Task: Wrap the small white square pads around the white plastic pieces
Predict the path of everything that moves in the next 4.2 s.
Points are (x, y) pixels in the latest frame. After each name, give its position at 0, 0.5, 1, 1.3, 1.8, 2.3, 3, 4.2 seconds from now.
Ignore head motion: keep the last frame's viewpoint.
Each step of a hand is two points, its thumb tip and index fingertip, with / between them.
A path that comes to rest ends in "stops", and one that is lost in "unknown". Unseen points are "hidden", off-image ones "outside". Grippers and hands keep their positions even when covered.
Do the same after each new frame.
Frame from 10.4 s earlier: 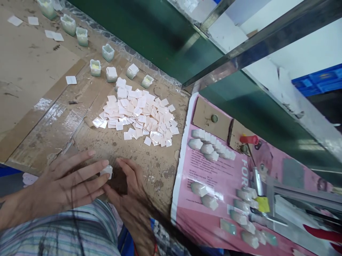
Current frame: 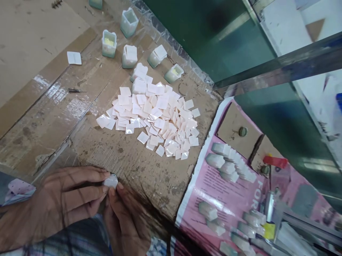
left hand: (89, 195)/(104, 172) (70, 196)/(105, 201) (78, 197)/(101, 205) (84, 210)/(102, 201) (84, 207)/(102, 201) (85, 204)/(105, 204) (91, 202)/(106, 198) (96, 207)/(106, 199)
right hand: (114, 198)/(104, 187) (115, 208)/(110, 190) (114, 202)/(112, 182) (115, 198)/(120, 191) (112, 193)/(115, 192) (109, 193)/(116, 192) (108, 190)/(115, 179) (109, 184)/(111, 182)

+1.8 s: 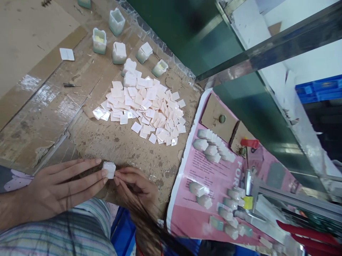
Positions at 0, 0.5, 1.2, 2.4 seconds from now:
left hand: (87, 192)/(103, 187) (87, 193)/(106, 191) (93, 188)/(107, 185) (98, 190)/(107, 183)
right hand: (111, 179)/(115, 176) (109, 180)/(115, 176) (108, 173)/(114, 164) (109, 171)/(111, 170)

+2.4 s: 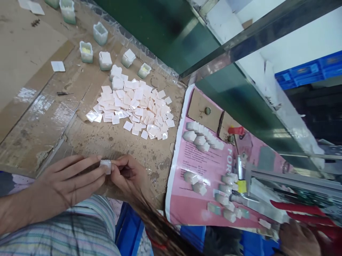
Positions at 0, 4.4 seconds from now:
left hand: (98, 185)/(106, 179) (99, 166)/(110, 157)

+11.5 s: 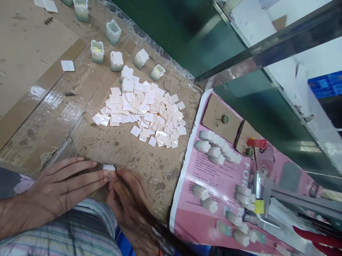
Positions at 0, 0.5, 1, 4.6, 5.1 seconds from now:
white plastic piece with yellow center: (109, 172) (108, 176) (108, 174) hidden (100, 173)
small white square pad: (152, 142) (152, 142) (152, 142) (155, 140) (183, 167)
left hand: (89, 193)/(106, 182) (88, 183)/(102, 172) (76, 179)/(102, 179) unknown
right hand: (115, 182)/(107, 174) (114, 183)/(106, 174) (115, 185)/(109, 174) (150, 141)/(153, 136) (180, 171)/(169, 163)

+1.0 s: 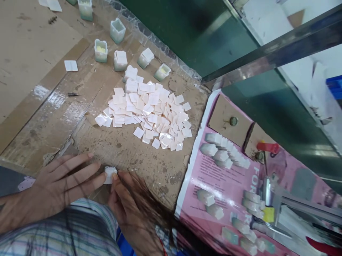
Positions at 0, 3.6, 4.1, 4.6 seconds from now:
white plastic piece with yellow center: (110, 176) hidden (102, 175) (104, 182)
small white square pad: (156, 143) (158, 142) (189, 172) (138, 203)
right hand: (117, 188)/(111, 177) (153, 142)/(157, 137) (185, 176)/(174, 167) (130, 201)/(145, 188)

